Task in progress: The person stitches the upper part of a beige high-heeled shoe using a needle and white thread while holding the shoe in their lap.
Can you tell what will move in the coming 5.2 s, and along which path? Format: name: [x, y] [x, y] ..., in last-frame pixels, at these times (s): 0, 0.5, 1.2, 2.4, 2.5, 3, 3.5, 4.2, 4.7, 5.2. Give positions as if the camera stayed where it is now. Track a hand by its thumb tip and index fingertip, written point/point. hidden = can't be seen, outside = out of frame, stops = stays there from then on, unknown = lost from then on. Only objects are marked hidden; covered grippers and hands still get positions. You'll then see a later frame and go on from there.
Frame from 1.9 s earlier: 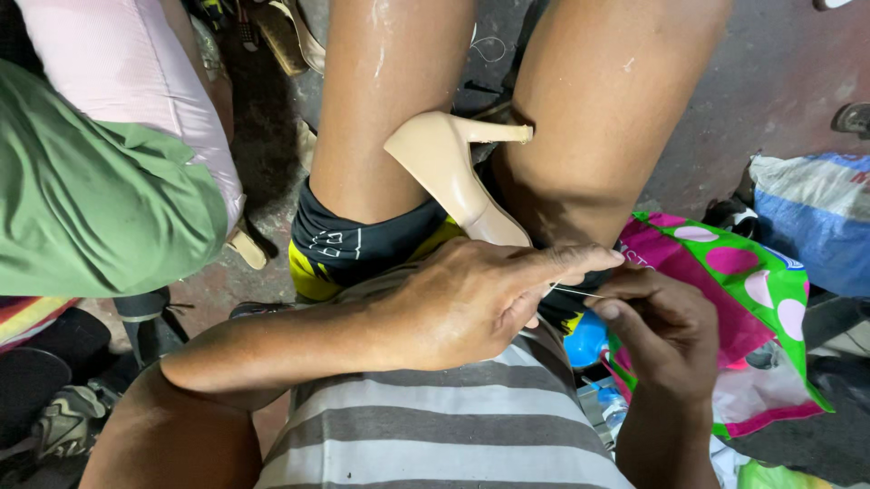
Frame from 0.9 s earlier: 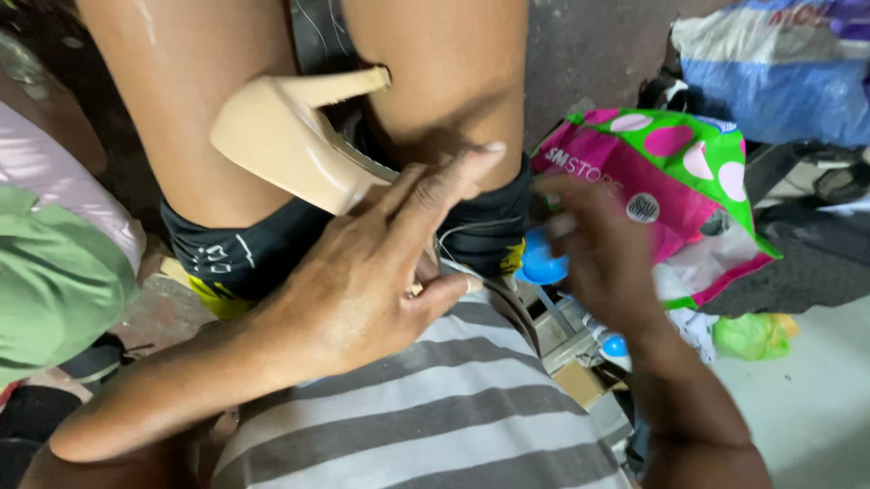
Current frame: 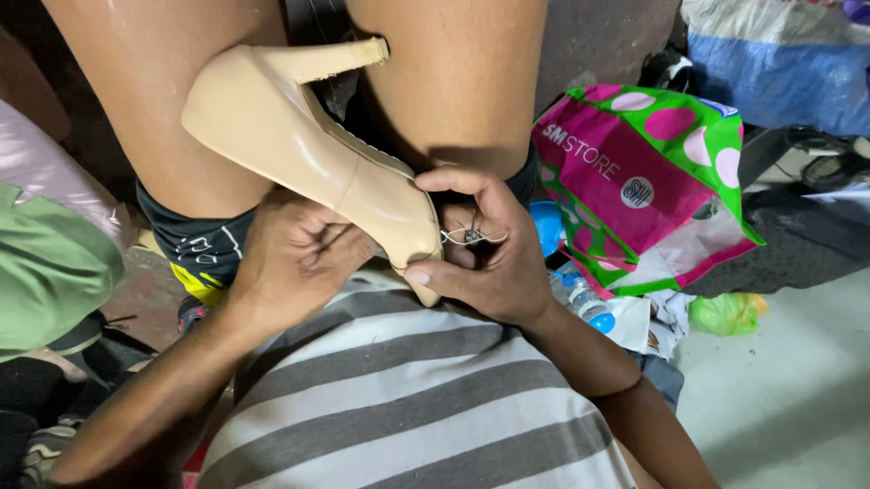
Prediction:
beige high-heeled shoe: [326, 166] [356, 158] [337, 160] [346, 197] [348, 203] [365, 204] [329, 232] outside outside outside
stitching needle (awl): [469, 236] [480, 212] [466, 209] [525, 212] [539, 170] [492, 189] [513, 162] [253, 342] [84, 459] hidden
white thread: [455, 239] [289, 192] [444, 206] [469, 228] [460, 211] [458, 210] [444, 194] [482, 126] [512, 73] [473, 102]
left hand: [375, 230]/[374, 224] [188, 175]/[162, 206] [381, 217]/[389, 190] [394, 246]/[397, 216] [401, 249]/[402, 222] [419, 242]/[394, 243] [392, 286]/[385, 243] [364, 41]/[350, 30] outside outside
right hand: [414, 276]/[428, 188] [427, 230]/[439, 163] [414, 227]/[424, 149] [552, 180]/[527, 197] [536, 187]/[511, 205] [488, 169]/[497, 188] [494, 175]/[492, 197] [245, 448]/[152, 473] [126, 444]/[100, 447] [184, 436]/[134, 443]

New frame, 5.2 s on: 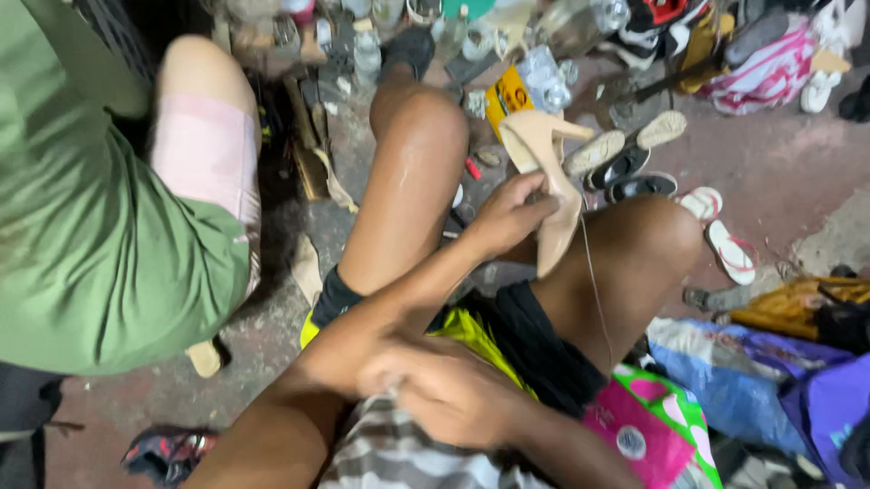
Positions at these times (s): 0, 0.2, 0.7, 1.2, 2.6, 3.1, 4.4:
beige high-heeled shoe: [555, 183] [571, 180] [717, 123] [701, 109] [644, 89] [644, 139] [609, 131]
white thread: [595, 292] [591, 287] [588, 198] [602, 144] [544, 164] [623, 282] [612, 265]
small dark metal tool: hidden hidden hidden hidden outside [144, 15] [115, 12]
left hand: [561, 206]/[565, 204] [568, 226]/[582, 210] [452, 68]/[458, 52] [331, 1]/[332, 1] outside outside outside
right hand: [415, 382]/[392, 370] [643, 267]/[653, 241] [683, 211]/[673, 181] [692, 107]/[660, 102] [657, 144]/[621, 117] [666, 202]/[635, 147] [629, 186]/[618, 135]

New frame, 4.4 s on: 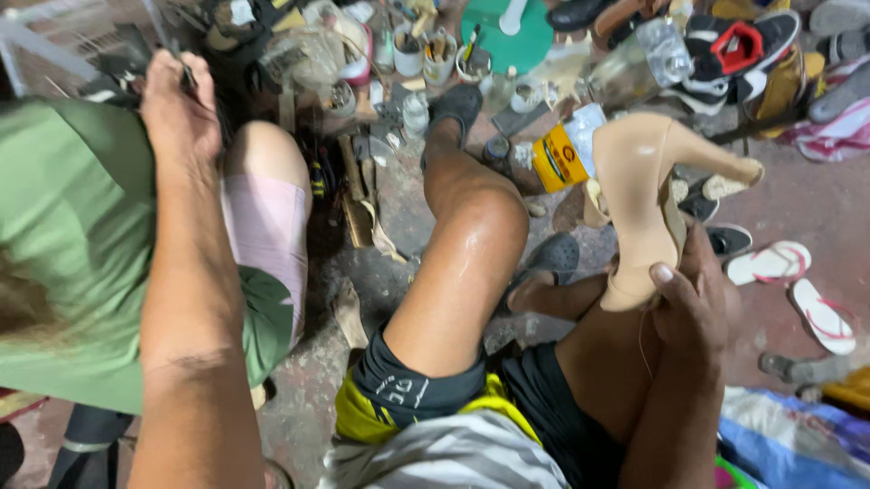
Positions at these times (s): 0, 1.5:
beige high-heeled shoe: [642, 206] [632, 192]
white thread: [643, 346] [632, 328]
small dark metal tool: [188, 79] [249, 92]
left hand: [163, 50]/[161, 36] [252, 94]/[253, 71]

